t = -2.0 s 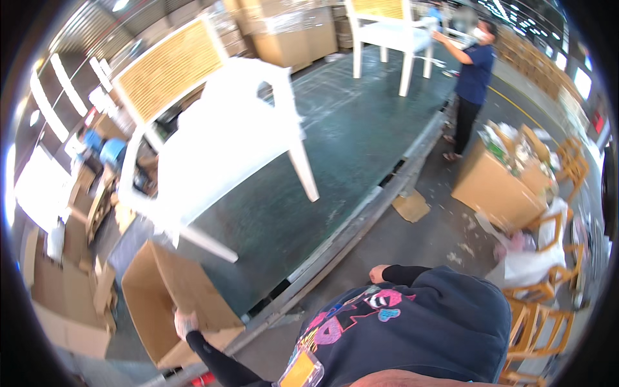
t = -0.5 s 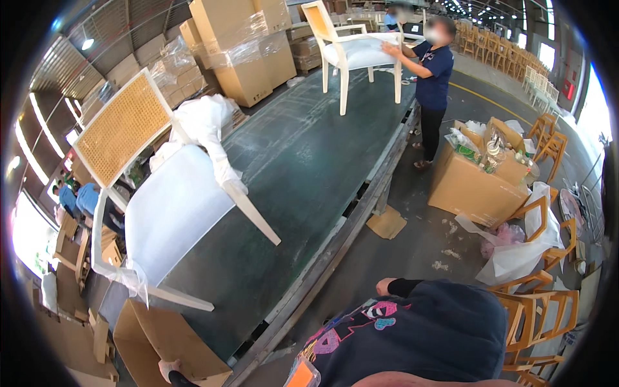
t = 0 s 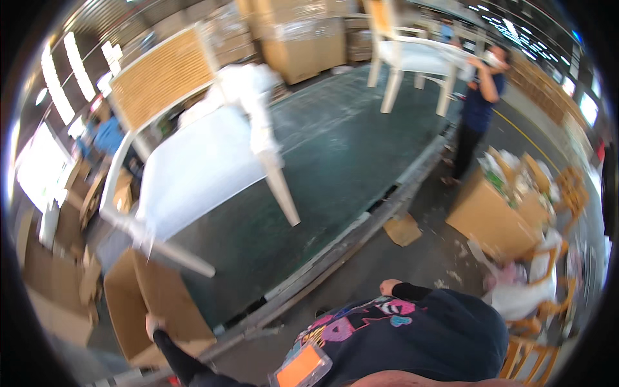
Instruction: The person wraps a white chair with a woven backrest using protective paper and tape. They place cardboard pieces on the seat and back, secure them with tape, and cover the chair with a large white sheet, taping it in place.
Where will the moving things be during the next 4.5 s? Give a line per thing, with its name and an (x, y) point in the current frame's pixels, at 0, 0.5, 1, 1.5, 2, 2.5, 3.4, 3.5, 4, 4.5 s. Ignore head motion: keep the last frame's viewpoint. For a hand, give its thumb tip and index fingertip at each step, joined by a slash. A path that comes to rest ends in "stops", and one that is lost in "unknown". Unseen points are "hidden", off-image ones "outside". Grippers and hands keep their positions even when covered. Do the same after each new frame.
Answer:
open cardboard box: (155, 310) (147, 314) (147, 315) (147, 311) (133, 310) (145, 306) stops
long folded cardboard piece: hidden hidden hidden hidden hidden hidden (56, 236) (37, 247) (54, 140) (128, 102)
left hand: (166, 317)/(162, 312) (168, 319)/(160, 319) (165, 319)/(159, 319) (163, 319)/(155, 318) (147, 308)/(144, 307) (147, 298)/(141, 300) unknown
right hand: (381, 295)/(381, 294) (374, 290)/(374, 289) (373, 289)/(373, 287) (367, 292)/(367, 289) (323, 305)/(322, 304) (297, 313)/(296, 312) (268, 281)/(264, 281) (240, 273)/(235, 273) (111, 84)/(126, 57) (214, 33)/(219, 35)

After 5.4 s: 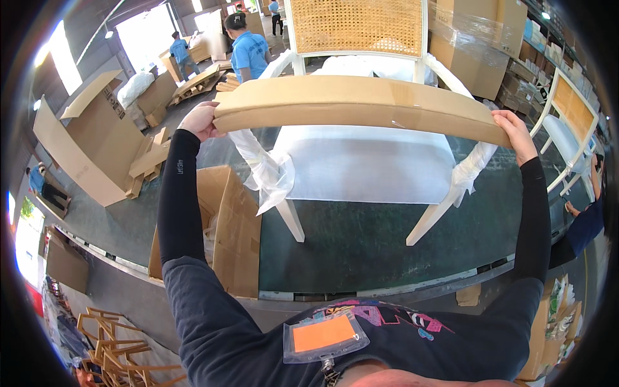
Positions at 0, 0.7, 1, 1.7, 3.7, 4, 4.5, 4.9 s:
long folded cardboard piece: (363, 104) (374, 115) (377, 112) (358, 108) (329, 108) stops
white foam wrapping strip: hidden hidden hidden hidden (163, 210) (153, 213) (179, 151) (220, 175)
left hand: (225, 105)/(232, 103) (240, 104)/(243, 97) (233, 108)/(236, 95) (222, 101)/(224, 85) (141, 183)/(145, 185) (153, 209)/(152, 204) (219, 140)/(223, 140) (249, 125)/(254, 123)
right hand: (499, 114)/(495, 113) (495, 121)/(487, 115) (489, 121)/(480, 114) (478, 107)/(473, 96) (350, 294)/(348, 283) (329, 259)/(322, 248) (267, 133)/(264, 127) (276, 122)/(279, 112)

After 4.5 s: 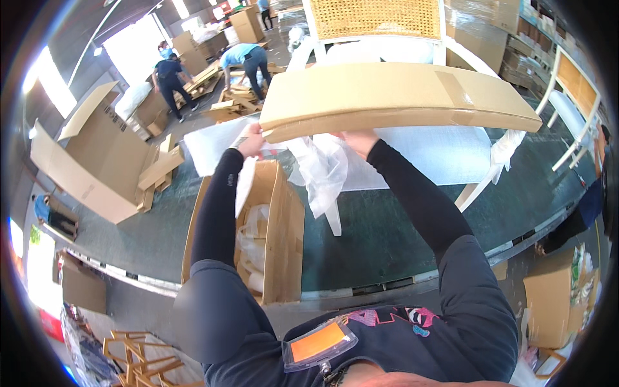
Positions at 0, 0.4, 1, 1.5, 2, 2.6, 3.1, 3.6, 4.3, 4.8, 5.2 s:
long folded cardboard piece: (401, 99) (401, 99) (401, 99) (401, 99) (401, 99) (401, 99) (401, 99) (388, 92) (398, 105) (395, 106) (394, 109)
white foam wrapping strip: (218, 150) (269, 172) (235, 172) (257, 172) (280, 202) (271, 271) (240, 234) (191, 124) (252, 68) (298, 101) (303, 107)
left hand: (266, 133)/(269, 133) (299, 115)/(302, 113) (266, 124)/(266, 135) (263, 171)/(262, 184) (270, 240)/(261, 237) (249, 285)/(249, 279) (222, 162)/(240, 122) (258, 72)/(280, 56) (301, 94)/(301, 80) (276, 90)/(273, 68) (276, 97)/(290, 83)
right hand: (329, 121)/(322, 116) (331, 111)/(331, 100) (338, 142)/(336, 123) (358, 163)/(358, 168) (346, 215)/(348, 206) (301, 269)/(276, 249) (222, 237)/(229, 214) (172, 53)/(191, 50) outside (278, 55)/(281, 54) (283, 66)/(286, 65)

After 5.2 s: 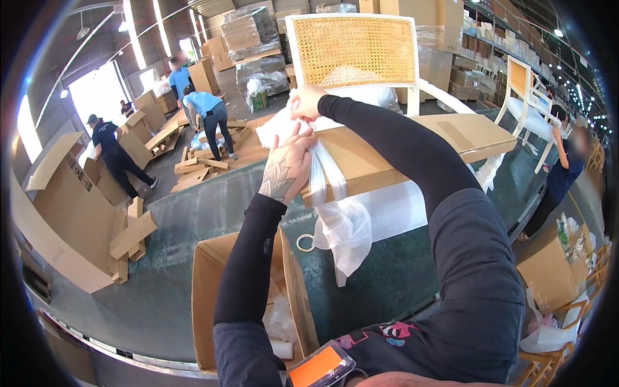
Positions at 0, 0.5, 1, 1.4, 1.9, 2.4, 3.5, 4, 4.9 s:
open cardboard box: (269, 300) (269, 300) (269, 300) (210, 290) (212, 275) stops
long folded cardboard piece: (401, 155) (395, 150) (370, 156) (372, 152) (389, 155) (375, 160) (377, 157) (369, 154) (369, 154)
white foam wrapping strip: (322, 163) (313, 161) (313, 167) (326, 162) (373, 153) (328, 174) (297, 168) stops
roll of tape: (306, 243) (306, 243) (306, 243) (306, 243) (308, 245) (268, 197) (245, 147) (252, 151) (260, 123)
left hand: (302, 154)/(313, 138) (298, 154)/(306, 137) (292, 269)/(267, 240) (234, 274)/(223, 251) (301, 240)/(296, 239) (250, 185)/(256, 184) (256, 133)/(279, 119) (263, 140)/(287, 122) (268, 100)/(267, 88)
right hand: (292, 118)/(294, 118) (285, 128)/(296, 127) (281, 134)/(274, 126) (284, 133)/(282, 131) (295, 129)/(306, 141) (286, 131)/(301, 142) (275, 137)/(286, 141) (281, 108)/(296, 111) (284, 108)/(281, 134)

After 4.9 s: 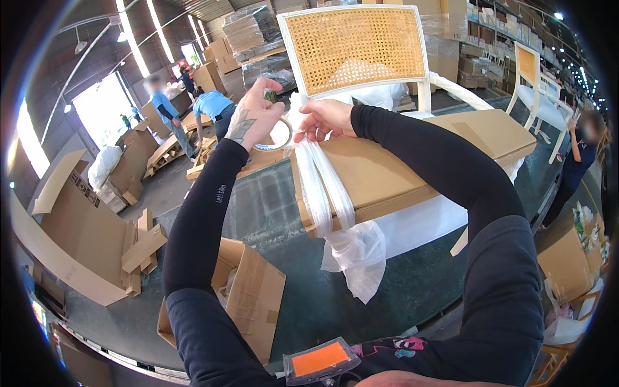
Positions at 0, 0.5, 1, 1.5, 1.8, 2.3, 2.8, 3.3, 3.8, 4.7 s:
white foam wrapping strip: (319, 182) (321, 182) (322, 182) (328, 182) (328, 183) (322, 184) (341, 177) (370, 209) (373, 219) (373, 219)
roll of tape: (272, 134) (279, 139) (280, 159) hidden hidden hidden (339, 115) (257, 185) (291, 192) hidden
left hand: (279, 106)/(276, 92) (291, 113)/(286, 98) (286, 132)/(277, 123) (309, 151)/(314, 146) (304, 152)/(311, 146) (306, 125)/(308, 132) (315, 124)/(319, 125) (300, 129)/(316, 124) (285, 195)/(293, 187) (334, 154)/(338, 148)
right hand: (298, 113)/(296, 142) (301, 141)/(302, 138) (302, 145)/(305, 134) (306, 143)/(312, 141) (303, 143)/(305, 149) (298, 142)/(299, 148) (323, 113)/(332, 108) (239, 179)/(241, 174) (293, 196)/(295, 190) (335, 143)/(339, 146)

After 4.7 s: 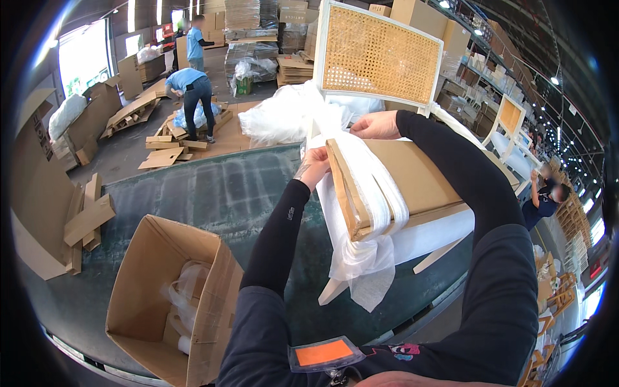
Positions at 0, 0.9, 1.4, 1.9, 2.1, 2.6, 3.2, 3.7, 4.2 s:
white foam wrapping strip: (370, 184) (358, 179) (365, 182) (365, 182) (365, 182) (365, 182) (344, 181) (330, 183) (304, 167)
roll of tape: hidden (348, 83) (320, 128) (302, 160) (319, 167) (332, 152) (351, 129) (354, 131) hidden
left hand: (335, 153)/(340, 148) (316, 108)/(319, 112) (287, 167)/(278, 150) (298, 168)/(299, 162) (322, 158)/(323, 163) (317, 135)/(317, 126) (316, 111)/(328, 125) (321, 116)/(330, 124) (290, 106)/(301, 108)
right hand: (346, 142)/(343, 146) (325, 91)/(340, 87) (263, 149)/(259, 137) (284, 62)/(283, 65) (350, 117)/(345, 117) (325, 143)/(314, 144) (325, 130)/(326, 138) (324, 130)/(326, 137) unknown

